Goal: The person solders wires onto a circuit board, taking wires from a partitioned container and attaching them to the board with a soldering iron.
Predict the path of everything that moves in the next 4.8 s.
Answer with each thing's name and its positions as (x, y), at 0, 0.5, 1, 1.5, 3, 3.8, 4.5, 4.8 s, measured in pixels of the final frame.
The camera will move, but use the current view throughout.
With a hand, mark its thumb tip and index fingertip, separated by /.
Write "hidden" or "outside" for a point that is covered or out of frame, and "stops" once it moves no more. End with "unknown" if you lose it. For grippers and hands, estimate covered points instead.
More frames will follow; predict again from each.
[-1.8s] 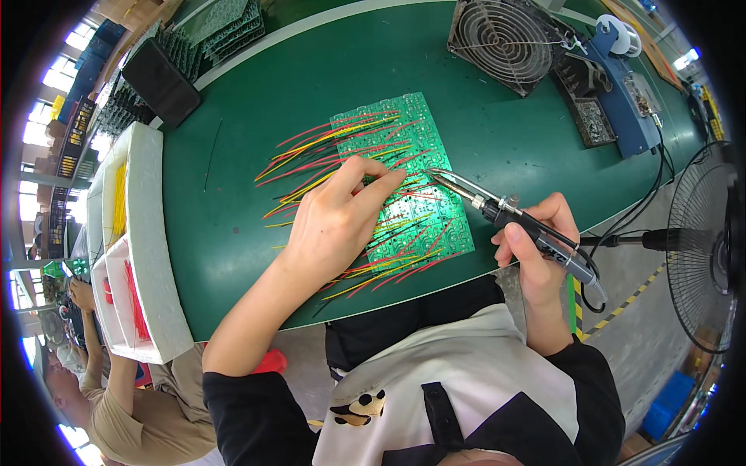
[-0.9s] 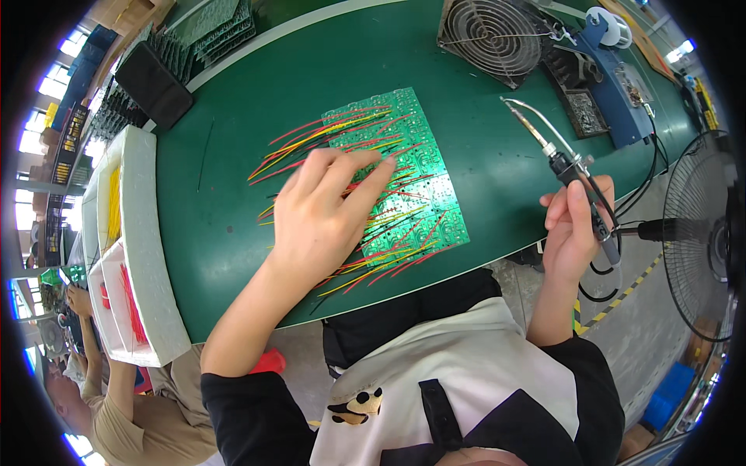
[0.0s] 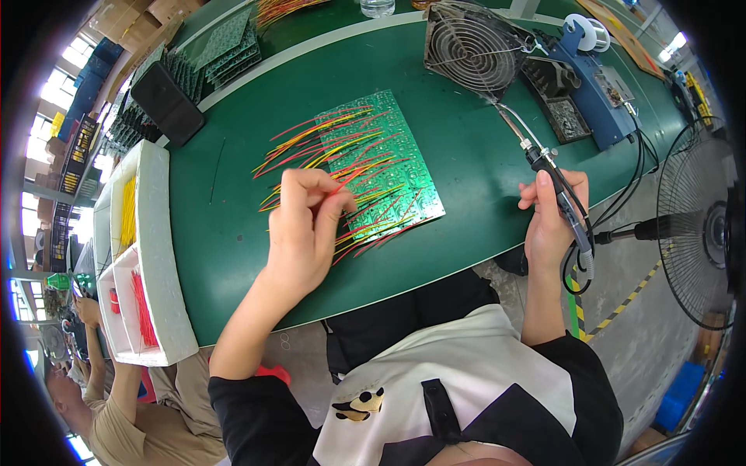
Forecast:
soldering iron with solder feed tube: (544, 167) (534, 167) (521, 181) (511, 187) (482, 215) (532, 174) (511, 191) (504, 196)
thin red wire: (346, 186) (357, 193) (361, 191) (363, 192) hidden (365, 192) stops
left hand: (342, 195)/(333, 189) (350, 193)/(354, 190) stops
right hand: (542, 174)/(550, 175) (535, 175)/(544, 175) (517, 192)/(529, 188) (512, 198)/(524, 192) (482, 225)/(497, 217) (538, 181)/(542, 187) (517, 198)/(528, 200) (505, 204)/(517, 202)

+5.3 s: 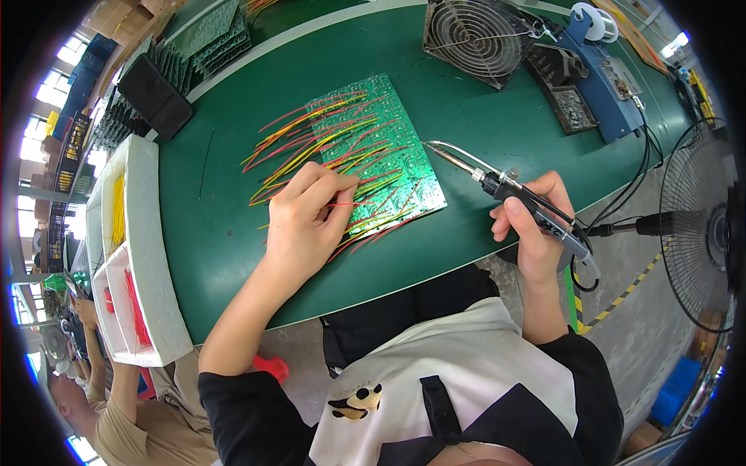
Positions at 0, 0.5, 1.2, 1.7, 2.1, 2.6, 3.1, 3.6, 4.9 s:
soldering iron with solder feed tube: (506, 190) (485, 203) (488, 201) (489, 199) (486, 200) (618, 178) (610, 180) (632, 198) (491, 201)
right hand: (510, 198)/(522, 197) (488, 214)/(506, 207) (489, 212)/(506, 205) (496, 204)/(511, 206) (491, 209)/(506, 205) (626, 193)/(625, 195) (606, 184)/(612, 188) (623, 202)/(630, 205) (500, 204)/(511, 207)

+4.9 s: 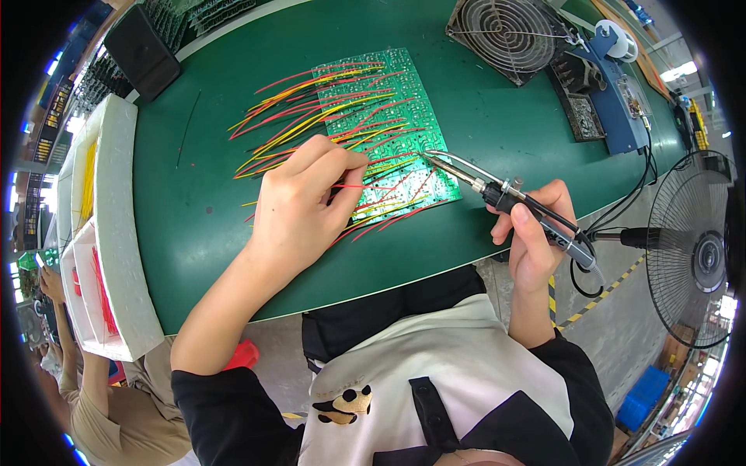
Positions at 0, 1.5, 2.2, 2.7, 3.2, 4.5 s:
soldering iron with solder feed tube: (507, 199) (653, 203) (624, 210) (574, 142) (570, 141) (527, 205)
thin red wire: (344, 186) (350, 184) (390, 218) (380, 175) (395, 171) (391, 170)
left hand: (354, 169)/(361, 165) (350, 174)/(354, 167) (380, 218)/(379, 207) (365, 181)/(366, 172) (377, 182)/(381, 181) (367, 196)/(376, 189)
right hand: (519, 203)/(526, 207) (657, 217)/(655, 217) (619, 213)/(627, 214) (573, 147)/(574, 150) (572, 147)/(575, 154) (540, 210)/(546, 214)

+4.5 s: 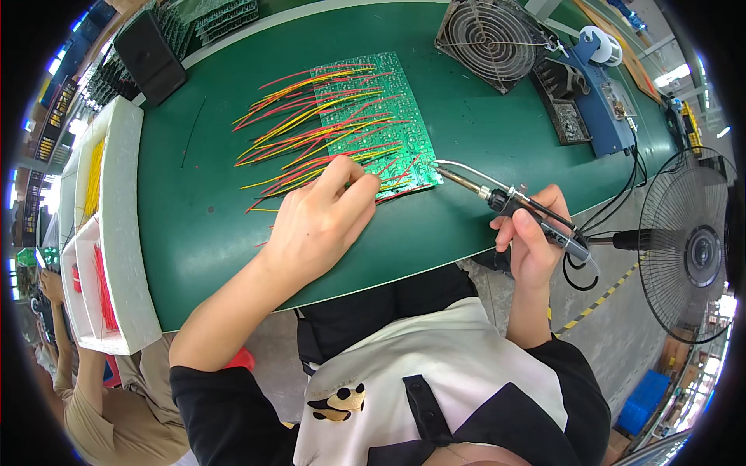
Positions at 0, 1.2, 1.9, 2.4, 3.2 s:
soldering iron with solder feed tube: (511, 204) (502, 206) (557, 130) (547, 135) (536, 131)
left hand: (360, 198)/(368, 191) (357, 198)/(368, 190) (364, 205)/(361, 183) (382, 340)/(341, 316) (48, 194)/(47, 191)
right hand: (523, 207)/(530, 213) (512, 211)/(521, 212) (558, 138)/(562, 141) (546, 138)/(546, 142) (535, 134)/(539, 138)

